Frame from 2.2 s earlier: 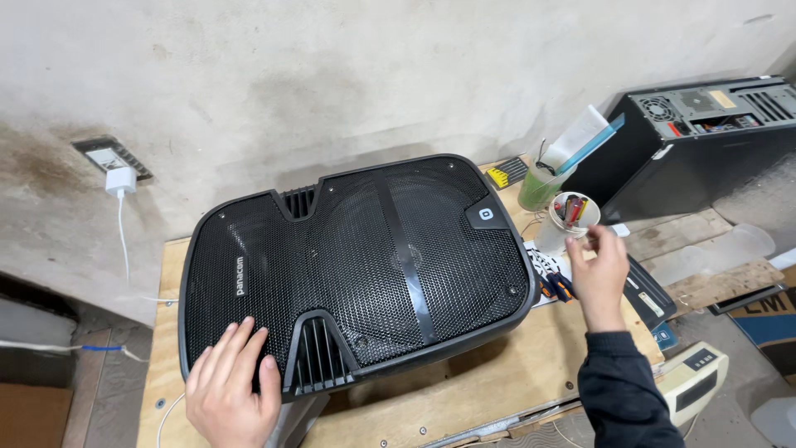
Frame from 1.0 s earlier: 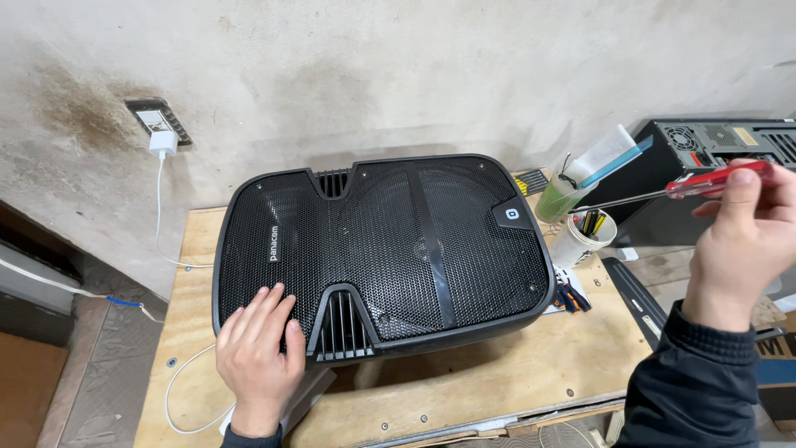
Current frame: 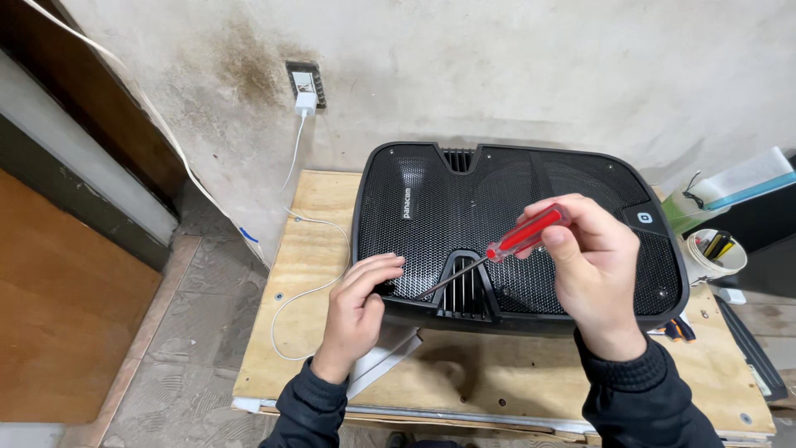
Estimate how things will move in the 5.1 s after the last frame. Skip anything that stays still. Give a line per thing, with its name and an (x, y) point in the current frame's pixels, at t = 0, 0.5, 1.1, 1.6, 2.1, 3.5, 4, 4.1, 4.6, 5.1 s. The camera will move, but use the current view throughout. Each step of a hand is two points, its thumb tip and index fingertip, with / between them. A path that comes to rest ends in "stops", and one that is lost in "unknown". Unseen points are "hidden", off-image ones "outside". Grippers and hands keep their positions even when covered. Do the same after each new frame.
red-handled screwdriver: (502, 248) (503, 251) (505, 242) (421, 216) (404, 213) (386, 212) stops
left hand: (368, 295)/(400, 270) (372, 285)/(378, 267) (370, 284)/(378, 271) (354, 264)/(362, 252) (393, 258)/(397, 257) (388, 257)/(391, 258) (345, 246)/(346, 239) (360, 270)/(358, 262) (373, 296)/(369, 268) (338, 226)/(346, 218)
right hand: (549, 221)/(531, 212) (547, 234)/(529, 220) (556, 220)/(532, 206) (446, 199)/(437, 191) (415, 195)/(407, 181) (382, 188)/(387, 182) (390, 177)/(401, 174) (388, 178)/(399, 173) (381, 182)/(392, 179) (380, 183)/(389, 180)

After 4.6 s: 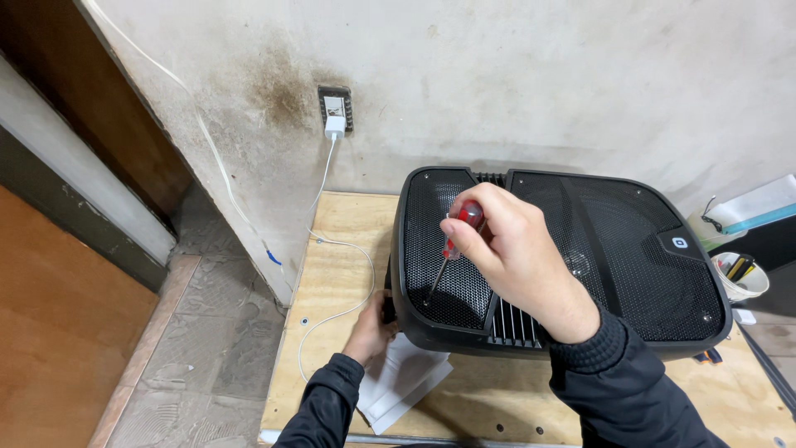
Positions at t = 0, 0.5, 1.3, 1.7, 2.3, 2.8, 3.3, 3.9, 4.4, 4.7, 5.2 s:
red-handled screwdriver: (451, 246) (453, 248) (455, 235) (456, 242) (451, 234) (451, 234) (458, 233) (453, 230) (441, 227) (451, 223) (454, 225)
left hand: (401, 325)/(395, 296) (376, 257)/(384, 249) (445, 292)/(441, 289) (445, 294)/(442, 291) (444, 292)/(439, 288) (444, 292)/(436, 289) (444, 292)/(438, 290) (438, 287)/(435, 290) (436, 285)/(431, 289) (439, 289)/(433, 291) (440, 293)/(435, 293)
right hand: (446, 219)/(452, 215) (445, 220)/(450, 216) (438, 228)/(467, 235) (438, 237)/(454, 237) (430, 225)/(450, 227) (434, 223)/(454, 230) (439, 223)/(460, 230) (437, 229)/(468, 236) (426, 235)/(465, 243) (434, 226)/(471, 228) (435, 225)/(466, 227)

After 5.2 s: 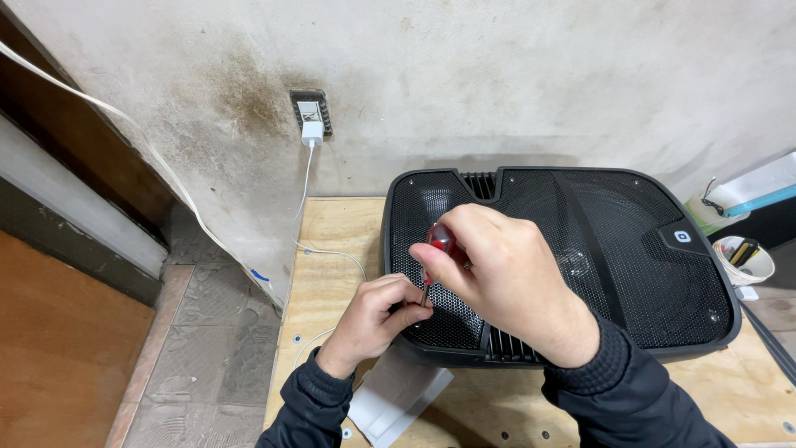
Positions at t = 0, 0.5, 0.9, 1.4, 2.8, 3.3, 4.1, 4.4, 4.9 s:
left hand: (430, 309)/(425, 308) (427, 305)/(433, 300) (429, 303)/(430, 302) (431, 307)/(430, 304) (432, 306)/(431, 303) (426, 302)/(434, 304) (426, 304)/(425, 304) (429, 303)/(424, 303) (427, 305)/(436, 294)
right hand: (417, 245)/(450, 245) (423, 246)/(436, 243) (424, 243)/(457, 247) (440, 253)/(441, 246) (422, 254)/(435, 217) (417, 259)/(439, 206) (415, 265)/(418, 220) (426, 249)/(423, 209) (439, 251)/(411, 213)

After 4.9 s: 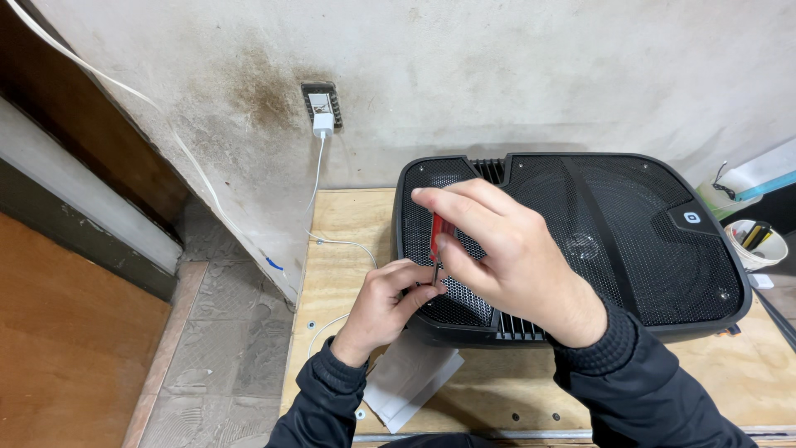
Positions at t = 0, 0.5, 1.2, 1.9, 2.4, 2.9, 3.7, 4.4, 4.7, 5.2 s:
left hand: (437, 286)/(446, 277) (437, 287)/(438, 286) (439, 286)/(431, 289) (442, 287)/(426, 291) (437, 286)/(448, 273) (439, 287)/(444, 287) stops
right hand: (449, 229)/(421, 192) (434, 227)/(426, 188) (424, 234)/(424, 199) (450, 223)/(423, 188) (429, 233)/(434, 184) (443, 233)/(425, 204) (444, 238)/(428, 200) (447, 229)/(422, 193) (438, 234)/(432, 206) (433, 236)/(432, 208)

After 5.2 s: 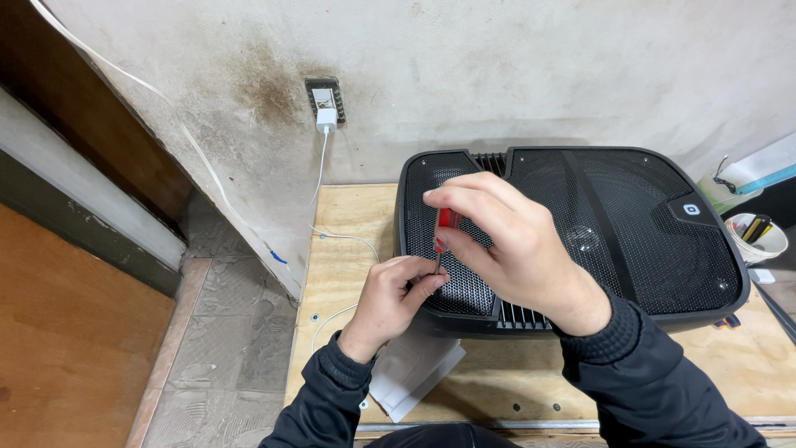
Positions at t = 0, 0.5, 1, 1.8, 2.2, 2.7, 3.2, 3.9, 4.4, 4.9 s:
red-handled screwdriver: (444, 224) (446, 222) (446, 224) (447, 222) (448, 222) (459, 220) (454, 217) (445, 226) (459, 219) (449, 217)
right hand: (437, 225)/(436, 197) (434, 227)/(440, 187) (432, 233)/(437, 191) (432, 227)/(434, 186) (453, 221)/(427, 189) (434, 225)/(461, 189) (440, 220)/(448, 178) (453, 211)/(446, 183) (439, 211)/(455, 191) (443, 214)/(441, 189)

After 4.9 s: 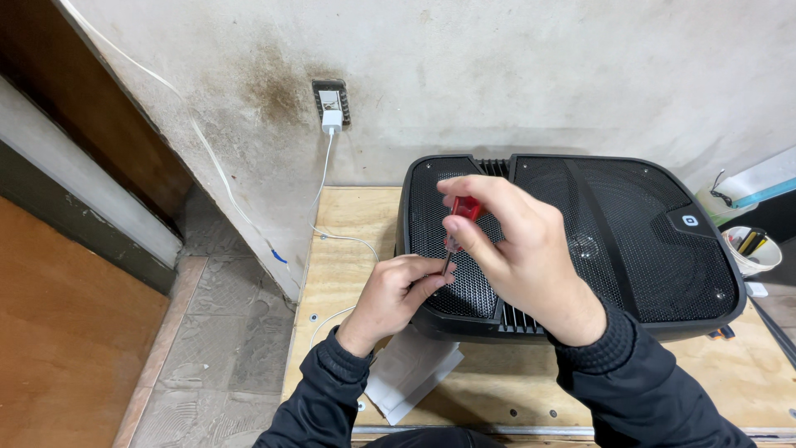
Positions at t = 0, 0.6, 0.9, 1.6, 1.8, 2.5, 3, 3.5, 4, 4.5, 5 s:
red-handled screwdriver: (459, 217) (451, 233) (446, 240) (448, 227) (456, 224) (464, 215) (450, 229) (454, 217) (449, 224) (454, 213) (449, 217)
left hand: (446, 278)/(454, 269) (446, 278)/(444, 272) (446, 280)/(441, 274) (445, 280)/(451, 269) (445, 278)/(447, 274) (449, 278)/(440, 274) (451, 279)/(438, 274) (440, 282)/(442, 277) (444, 282)/(438, 277) (443, 281)/(439, 275) (442, 281)/(448, 273)
right hand: (454, 214)/(452, 189) (459, 211)/(452, 188) (456, 209)/(448, 189) (461, 212)/(441, 180) (438, 224)/(446, 188) (442, 205)/(467, 183) (462, 203)/(442, 181) (435, 213)/(445, 194) (453, 206)/(445, 188) (437, 200)/(457, 185) (446, 208)/(440, 190)

